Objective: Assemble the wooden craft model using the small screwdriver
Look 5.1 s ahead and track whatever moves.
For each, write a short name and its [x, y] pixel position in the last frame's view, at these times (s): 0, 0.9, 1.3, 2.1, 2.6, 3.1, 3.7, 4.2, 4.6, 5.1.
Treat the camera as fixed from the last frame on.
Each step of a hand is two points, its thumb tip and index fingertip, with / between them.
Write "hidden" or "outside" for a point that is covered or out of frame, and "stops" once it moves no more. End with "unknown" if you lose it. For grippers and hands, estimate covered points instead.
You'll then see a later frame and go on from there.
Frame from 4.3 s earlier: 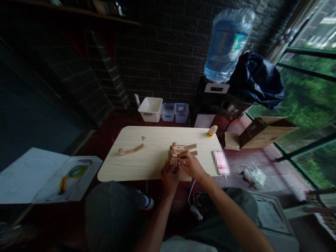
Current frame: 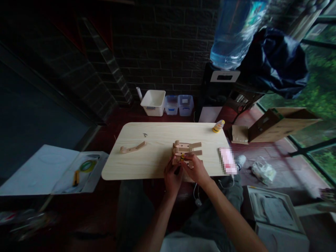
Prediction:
small yellow and black screwdriver: [182, 159] [181, 162] [181, 162] stops
right hand: [183, 163]/[183, 158] [183, 164]/[183, 160] [182, 164]/[182, 159] [185, 162]/[177, 161] [182, 161]/[179, 160] [182, 163]/[178, 157] [183, 163]/[181, 161] stops

